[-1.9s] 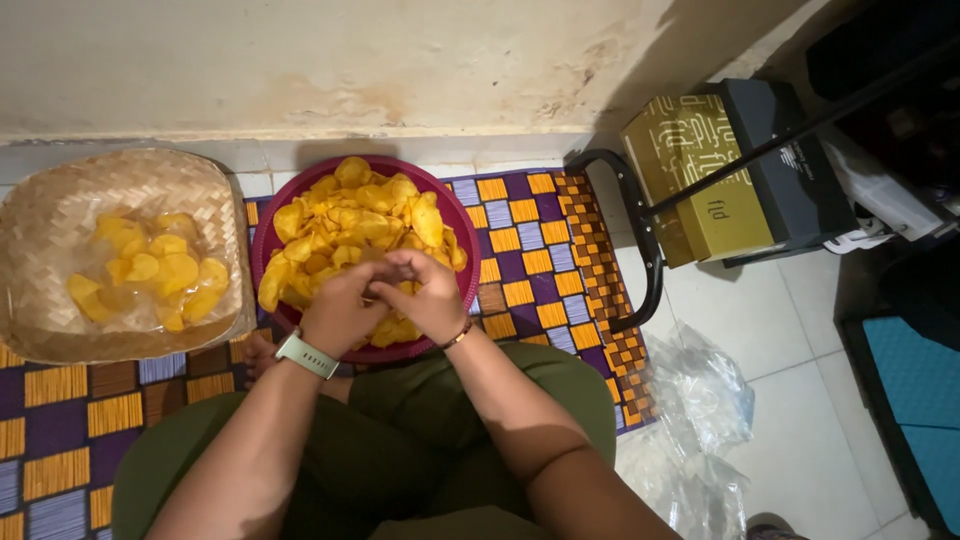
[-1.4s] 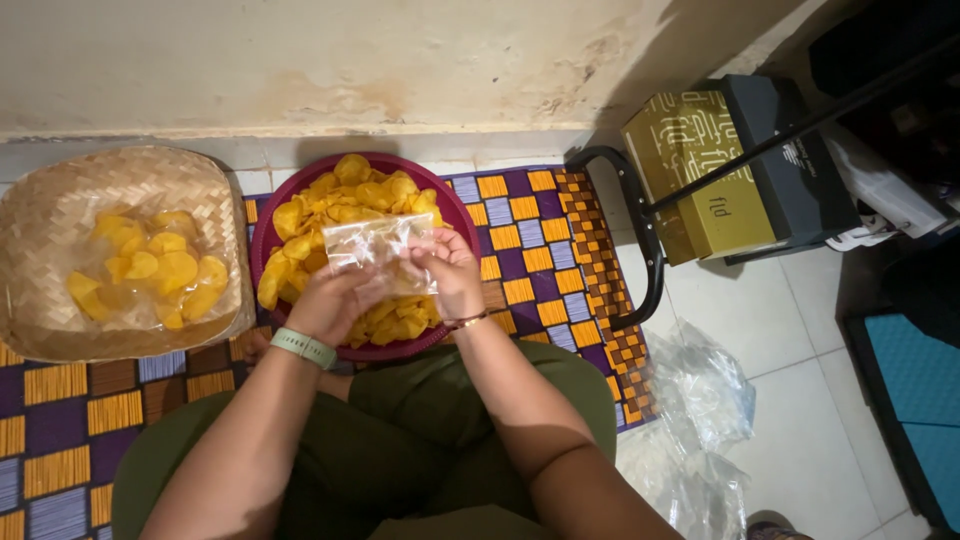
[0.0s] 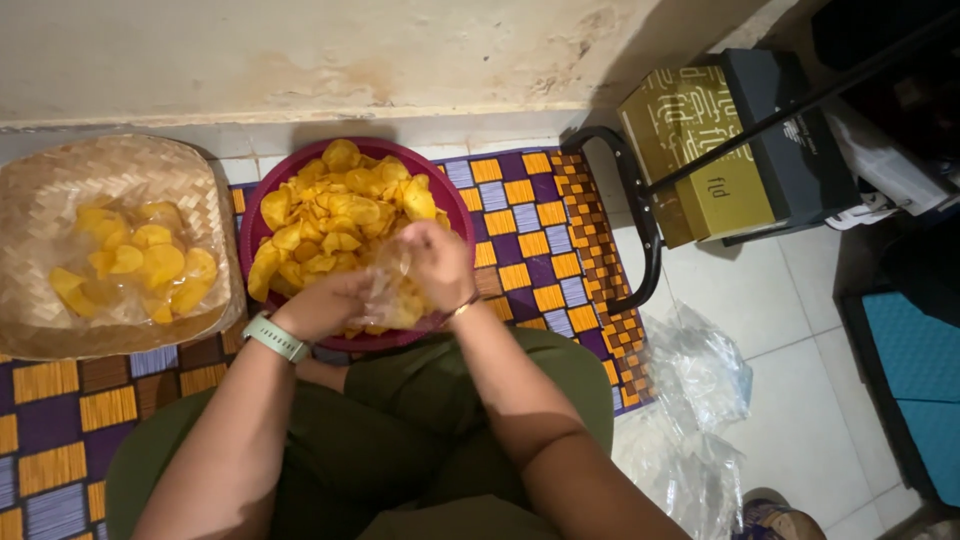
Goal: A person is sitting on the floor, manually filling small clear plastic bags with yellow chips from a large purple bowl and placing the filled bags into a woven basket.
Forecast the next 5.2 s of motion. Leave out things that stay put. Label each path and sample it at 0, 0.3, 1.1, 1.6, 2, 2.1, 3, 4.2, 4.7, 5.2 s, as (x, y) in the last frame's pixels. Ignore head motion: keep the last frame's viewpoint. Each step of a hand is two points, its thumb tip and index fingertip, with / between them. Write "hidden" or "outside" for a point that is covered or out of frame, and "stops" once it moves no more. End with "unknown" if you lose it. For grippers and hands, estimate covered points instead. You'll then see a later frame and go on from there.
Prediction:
small clear plastic bag: (390, 285) (371, 275) (384, 284) (363, 275) (369, 290) (361, 293) (302, 244) (364, 294) (357, 291) (354, 291)
yellow chip: hidden hidden hidden hidden hidden hidden hidden (372, 230) (365, 248) (369, 265)
left hand: (362, 302)/(385, 273) (380, 292)/(368, 253) (362, 294)/(362, 265) (345, 285)/(340, 252) (352, 300)/(355, 263) (339, 298)/(340, 261) (300, 257)/(282, 232) (336, 302)/(347, 250) (337, 303)/(340, 245) (339, 300)/(350, 260)
right hand: (404, 244)/(400, 234) (390, 253)/(383, 246) (410, 234)/(408, 232) (394, 258)/(396, 256) (415, 239)/(412, 244) (413, 237)/(418, 236) (368, 289)/(367, 265) (402, 228)/(402, 223) (403, 246)/(394, 241) (396, 251)/(391, 244)

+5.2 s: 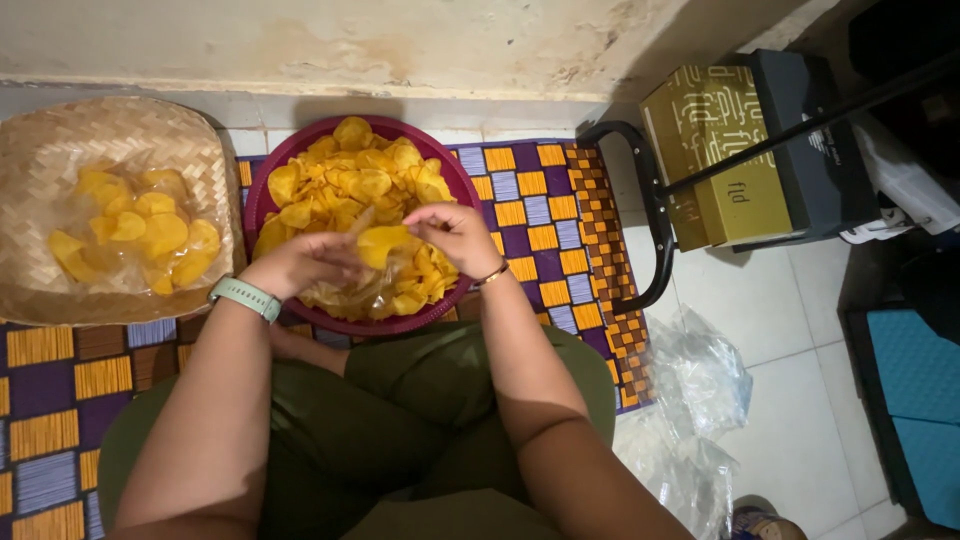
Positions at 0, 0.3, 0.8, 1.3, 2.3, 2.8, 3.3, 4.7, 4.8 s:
small clear plastic bag: (365, 270) (365, 283) (370, 279) (349, 232) (331, 218) (332, 215) (356, 256) (355, 213) (351, 210)
yellow chip: (382, 245) (385, 244) (369, 251) (340, 244) (329, 230) (331, 232) (347, 265) hidden hidden
yellow chip: hidden hidden hidden hidden hidden hidden (390, 206) (340, 216) (334, 214)
left hand: (348, 278)/(361, 238) (351, 278)/(365, 248) (346, 271)/(357, 241) (327, 241)/(336, 209) (316, 226)/(314, 198) (318, 227)/(316, 199) (340, 248)/(348, 214) (327, 221)/(328, 188) (323, 219)/(323, 187)
right hand: (410, 232)/(407, 225) (405, 225)/(402, 218) (398, 237)/(396, 229) (427, 233)/(420, 229) (395, 248)/(402, 226) (392, 246)/(391, 241) (414, 224)/(418, 208) (408, 264)/(411, 257) (395, 264)/(407, 262)

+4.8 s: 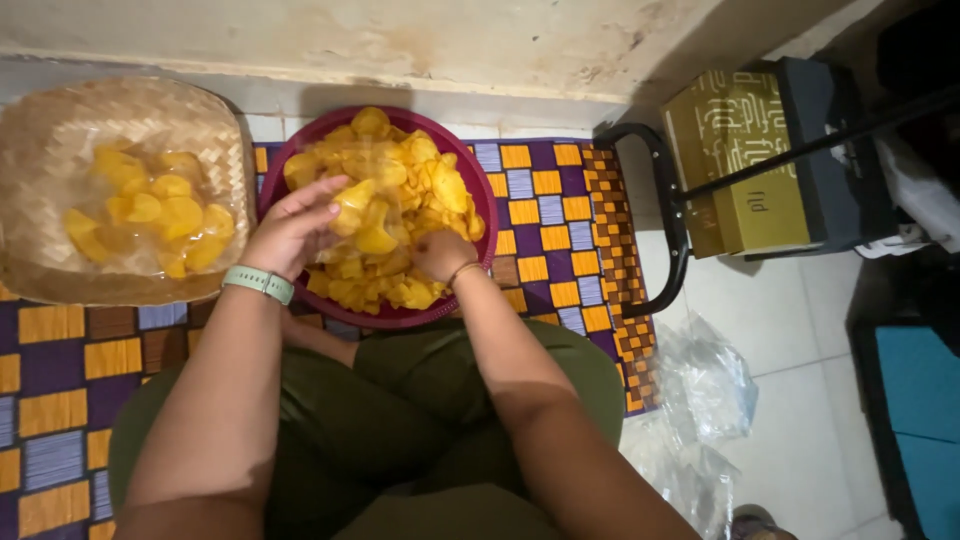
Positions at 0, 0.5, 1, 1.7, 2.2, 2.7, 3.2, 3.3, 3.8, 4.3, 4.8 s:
small clear plastic bag: (369, 202) (395, 211) (462, 270) (448, 275) (439, 280) (442, 274) (430, 284) (432, 285) (423, 226) (416, 223) (427, 254)
yellow chip: hidden (431, 201) (403, 249) (397, 255) (392, 282) (388, 274) (388, 288) (392, 294) (378, 237) (378, 230) (383, 239)
left hand: (342, 210)/(343, 178) (351, 224)/(355, 192) (379, 267)/(390, 247) (383, 268)/(380, 259) (379, 275)/(394, 251) (379, 262)/(388, 243) (378, 266)/(393, 249) (380, 264)/(394, 253) (351, 210)/(369, 197) (344, 204)/(360, 197) (347, 216)/(357, 202)
right hand: (408, 259)/(419, 258) (461, 196)/(454, 197) (420, 227)/(418, 222) (407, 235)/(404, 229) (394, 245)/(398, 240) (413, 239)/(412, 243) (390, 254)/(390, 249) (389, 263)/(386, 257) (409, 224)/(401, 205) (424, 209)/(416, 203) (445, 216)/(431, 203)

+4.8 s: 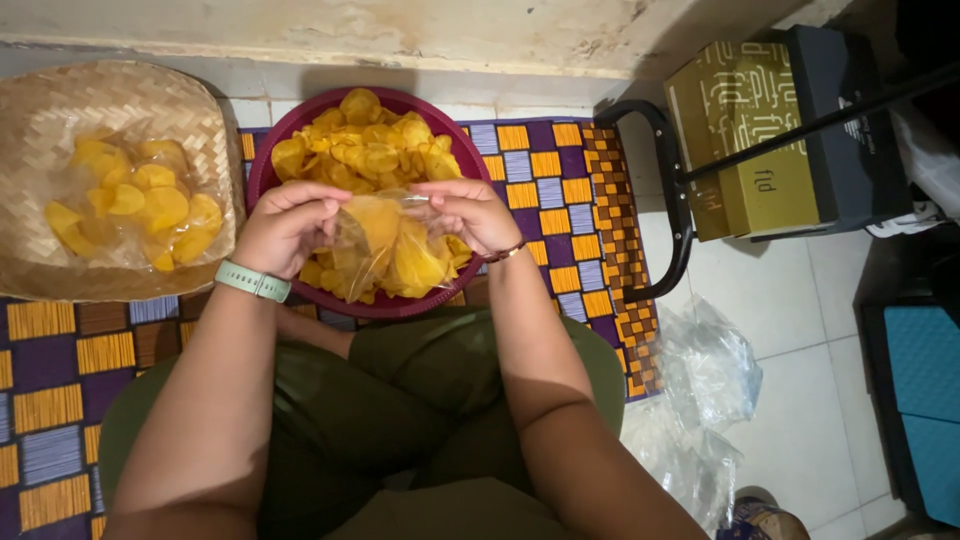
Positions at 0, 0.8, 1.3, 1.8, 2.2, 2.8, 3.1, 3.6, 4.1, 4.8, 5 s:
small clear plastic bag: (390, 245) (395, 219) (346, 216) (105, 148) stops
yellow chip: (372, 225) (381, 213) (326, 201) hidden hidden hidden hidden hidden hidden hidden hidden
small clear bag of chips: hidden hidden hidden hidden hidden hidden hidden (603, 465) (683, 378) (572, 317) (535, 319)
left hand: (333, 202)/(343, 187) (294, 187)/(280, 182) (297, 198)/(304, 190) (158, 202)/(153, 201) (225, 215)/(216, 198) (441, 344)/(455, 325) (443, 339)/(456, 325) (437, 332)/(452, 320) (422, 318)/(436, 303) (446, 327)/(455, 276) (466, 341)/(478, 271)
right hand: (436, 199)/(420, 186) (432, 198)/(428, 181) (421, 206)/(417, 166) (467, 202)/(465, 176) (611, 277)/(624, 264) (609, 425)/(607, 425) (605, 433)/(603, 429) (624, 437)/(623, 444) (716, 403)/(715, 393) (636, 299)/(619, 285) (602, 297)/(583, 287)

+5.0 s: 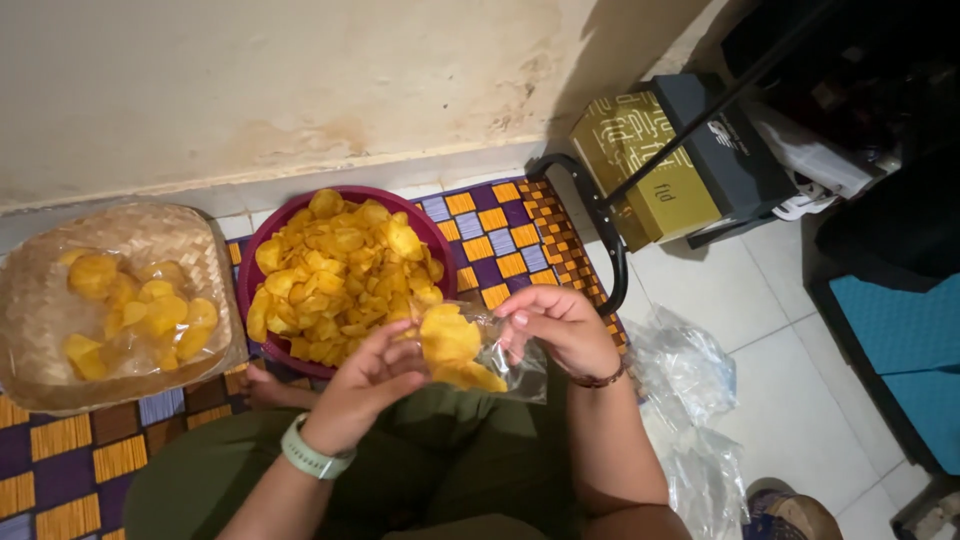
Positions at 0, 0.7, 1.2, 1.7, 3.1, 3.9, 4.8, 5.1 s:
small clear bag of chips: (473, 351) (631, 509) (601, 520) (601, 520) (601, 520) hidden hidden hidden
small clear plastic bag: hidden hidden hidden hidden (603, 333) (362, 264) (367, 320) (382, 317)
left hand: (416, 382)/(418, 320) (460, 428)/(471, 399) (446, 419)/(457, 391) (441, 411)/(450, 385) (419, 382)/(429, 357) (301, 283)/(322, 278) (360, 335)/(363, 299) (352, 322)/(354, 304)
right hand: (517, 318)/(499, 313) (632, 469)/(626, 476) (610, 475)/(622, 456) (611, 454)/(626, 461) (621, 340)/(616, 344) (409, 283)/(409, 281) (363, 297)/(360, 295) (396, 274)/(396, 270)

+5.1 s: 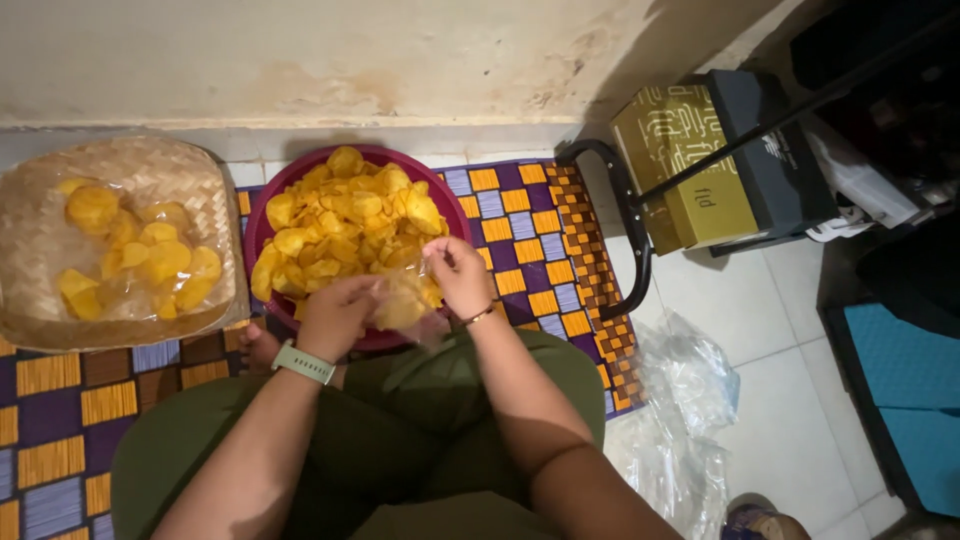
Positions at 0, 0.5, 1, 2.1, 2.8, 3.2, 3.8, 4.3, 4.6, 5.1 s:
small clear plastic bag: (406, 297) (378, 312) (379, 316) (398, 299) (344, 269) (339, 261) (371, 308) (379, 303) (348, 254) (354, 249)
yellow chip: hidden hidden hidden hidden hidden hidden (381, 278) (374, 297) (330, 249) (338, 248)
left hand: (375, 299)/(378, 280) (371, 296)/(361, 272) (372, 290)/(375, 278) (378, 308)/(368, 286) (340, 280)/(330, 254) (339, 281)/(322, 261) (368, 310)/(358, 272) (366, 298)/(369, 274) (324, 264)/(316, 242) (333, 261)/(322, 242)
right hand: (426, 255)/(426, 250) (383, 295)/(391, 281) (387, 293)/(386, 273) (422, 263)/(422, 269) (451, 239)/(450, 237) (415, 280)/(418, 279) (401, 270)/(401, 265) (390, 285)/(391, 280) (435, 243)/(429, 242) (421, 272)/(428, 266)

